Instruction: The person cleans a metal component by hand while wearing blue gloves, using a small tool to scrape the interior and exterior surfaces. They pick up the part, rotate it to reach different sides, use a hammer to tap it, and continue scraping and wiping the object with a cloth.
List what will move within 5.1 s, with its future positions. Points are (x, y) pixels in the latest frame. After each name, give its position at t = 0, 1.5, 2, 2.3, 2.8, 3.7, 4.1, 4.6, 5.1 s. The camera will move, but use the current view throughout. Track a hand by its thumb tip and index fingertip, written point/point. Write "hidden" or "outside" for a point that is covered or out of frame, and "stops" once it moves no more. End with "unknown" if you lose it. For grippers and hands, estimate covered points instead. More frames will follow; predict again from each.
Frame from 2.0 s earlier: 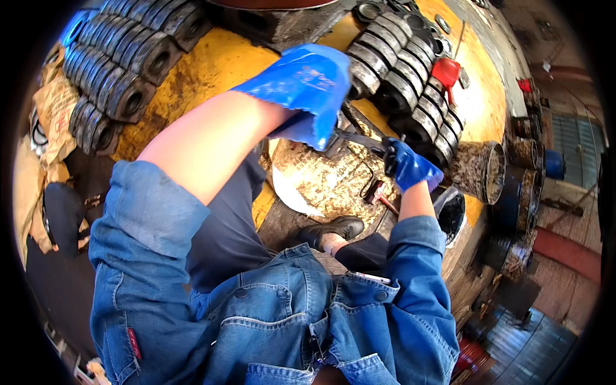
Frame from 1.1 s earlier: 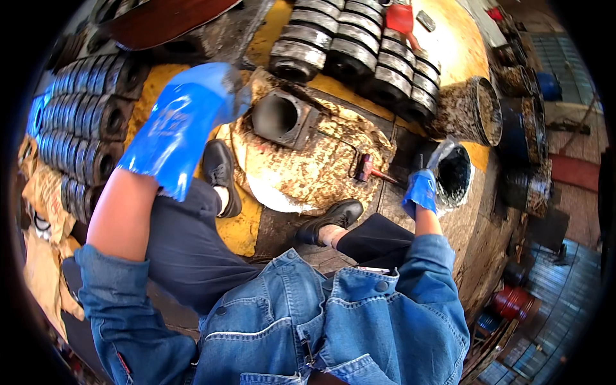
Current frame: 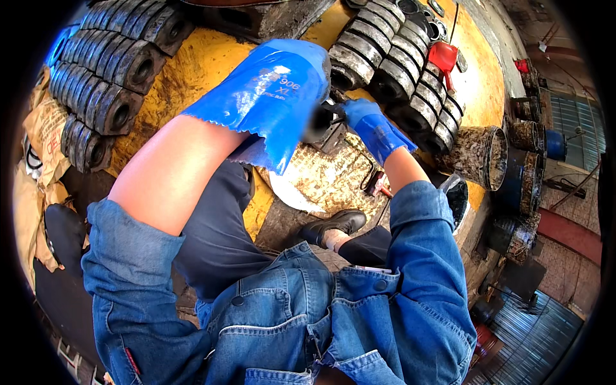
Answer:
flat metal scraper with T-handle: (333, 107) (333, 94) (315, 97) (335, 105) (428, 168) (389, 153) (336, 99) (335, 105) (335, 112)
right hand: (349, 115)/(342, 111) (335, 111)/(335, 111) (323, 119)/(321, 119) (342, 128)/(338, 126) (439, 187)/(438, 181) (407, 169)/(404, 167) (338, 115)/(338, 114) (331, 104)/(332, 101) (335, 115)/(341, 116)

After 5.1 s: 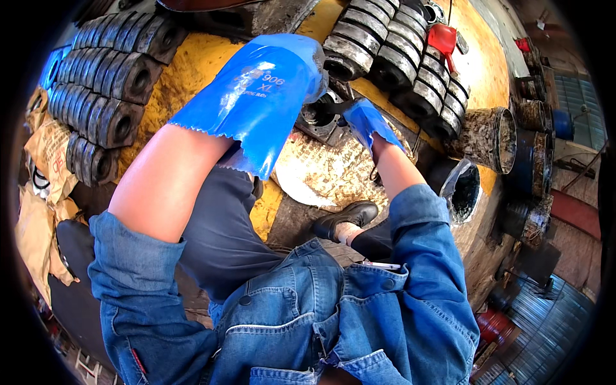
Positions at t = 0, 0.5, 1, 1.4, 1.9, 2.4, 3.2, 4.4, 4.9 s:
flat metal scraper with T-handle: (339, 106) (334, 104) (330, 102) (337, 98) (321, 120) (329, 134) (456, 196) (346, 113) (346, 113)
left hand: (323, 79)/(311, 67) (319, 83)/(307, 71) (321, 83)/(307, 72) (323, 87)/(309, 73) (324, 84)/(312, 76) (314, 85)/(303, 76) (294, 77)/(286, 69) (315, 86)/(310, 70) (320, 84)/(314, 69)
right hand: (339, 109)/(345, 109) (324, 103)/(322, 104) (341, 105)/(341, 104) (348, 109)/(349, 111) (330, 123)/(328, 124) (347, 137)/(346, 140) (450, 195)/(451, 197) (343, 124)/(347, 128) (330, 121)/(328, 125)

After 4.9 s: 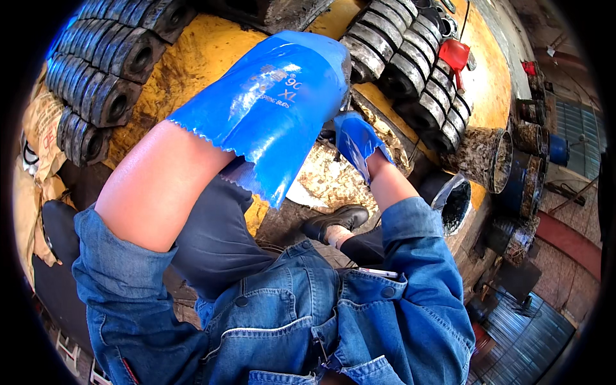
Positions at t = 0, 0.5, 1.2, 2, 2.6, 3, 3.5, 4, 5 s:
flat metal scraper with T-handle: (348, 112) (348, 112) (339, 113) (320, 118) (319, 124) (339, 119) (354, 120) (325, 133) (430, 170)
left hand: (333, 85)/(327, 68) (334, 84)/(325, 68) (320, 77)/(313, 68) (333, 82)/(330, 59) (312, 86)/(301, 73) (288, 85)/(278, 77) (314, 90)/(304, 76) (310, 88)/(303, 75) (291, 69)/(277, 60)
right hand: (332, 120)/(329, 124) (352, 117)/(348, 113) (352, 126)/(338, 112) (329, 121)/(325, 122) (330, 127)/(326, 130) (341, 121)/(341, 132) (360, 113)/(355, 113) (321, 141)/(318, 138) (420, 178)/(413, 174)

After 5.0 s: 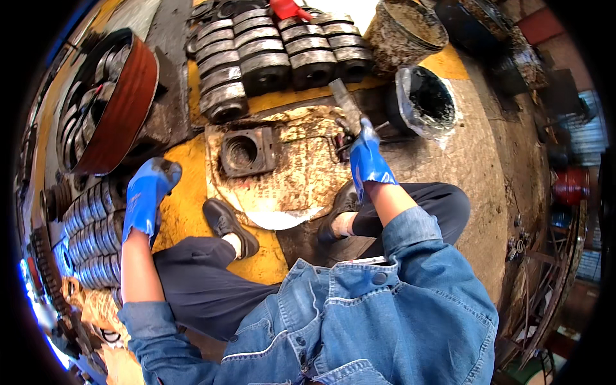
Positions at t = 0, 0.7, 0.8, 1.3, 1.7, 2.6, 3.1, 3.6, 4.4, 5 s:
square metal bearing housing: (246, 152) (246, 152) (246, 152) (246, 152) (246, 152) (252, 152) (235, 163) (162, 244) (166, 295) (171, 298)
flat metal scraper with T-handle: (346, 103) (395, 110) (393, 110) (312, 138) (311, 145) stops
left hand: (172, 170)/(165, 172) (173, 173)/(168, 174) (174, 169)/(168, 171) (186, 133)/(179, 128) (177, 150)/(171, 141) (247, 151)/(243, 147) (230, 160)/(228, 161) (179, 258)/(180, 257) (170, 316)/(176, 308) (186, 294)/(188, 283)
right hand: (357, 115)/(349, 118) (380, 123)/(392, 117) (375, 125)/(385, 120) (314, 152)/(316, 149) (314, 167)/(317, 158) (251, 166)/(240, 176) (252, 176)/(245, 184) (183, 201)/(187, 206) (296, 108)/(297, 111) (287, 122)/(295, 118)

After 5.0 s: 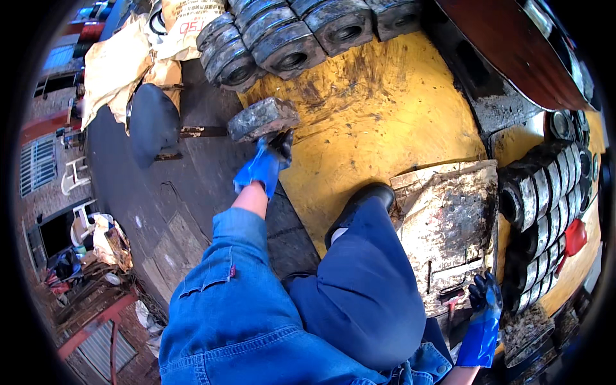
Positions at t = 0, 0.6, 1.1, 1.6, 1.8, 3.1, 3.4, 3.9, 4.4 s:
square metal bearing housing: (262, 119) (260, 111) (246, 86) stops
left hand: (270, 128)/(287, 127) (271, 122)/(273, 115) (260, 92)/(260, 83) (271, 127)/(284, 135) (276, 157)/(281, 166) (305, 142)/(311, 138) (586, 260)/(588, 231) (495, 302)/(502, 295) (513, 295)/(518, 288)
right hand: (489, 280)/(489, 274) (465, 293)/(468, 287) (458, 295)/(463, 289) (497, 325)/(498, 315) (495, 337)/(497, 330) (508, 313)/(505, 312) (506, 311)/(509, 306) (498, 315)/(503, 309) (488, 312)/(495, 304)

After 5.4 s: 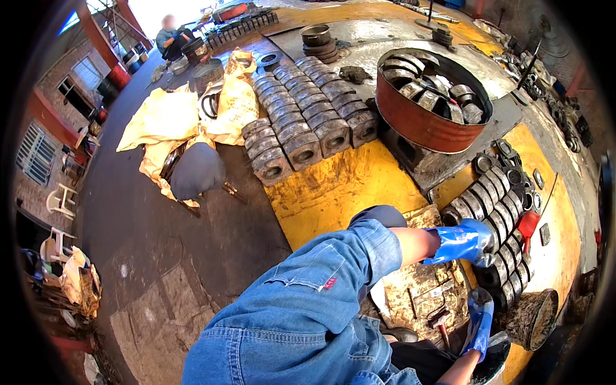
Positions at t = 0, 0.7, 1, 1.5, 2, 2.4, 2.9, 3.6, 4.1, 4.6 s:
left hand: (483, 261)/(481, 252) (496, 263)/(492, 227) (497, 260)/(495, 258) (482, 272)/(473, 265) (472, 260)/(457, 260) (472, 252)/(458, 256) (472, 253)/(459, 252) (471, 252)/(458, 254) (470, 250)/(457, 252) (472, 254)/(462, 259)
right hand: (471, 295)/(474, 291) (476, 279)/(487, 267) (462, 280)/(481, 262) (450, 282)/(464, 271) (450, 281)/(459, 268) stops

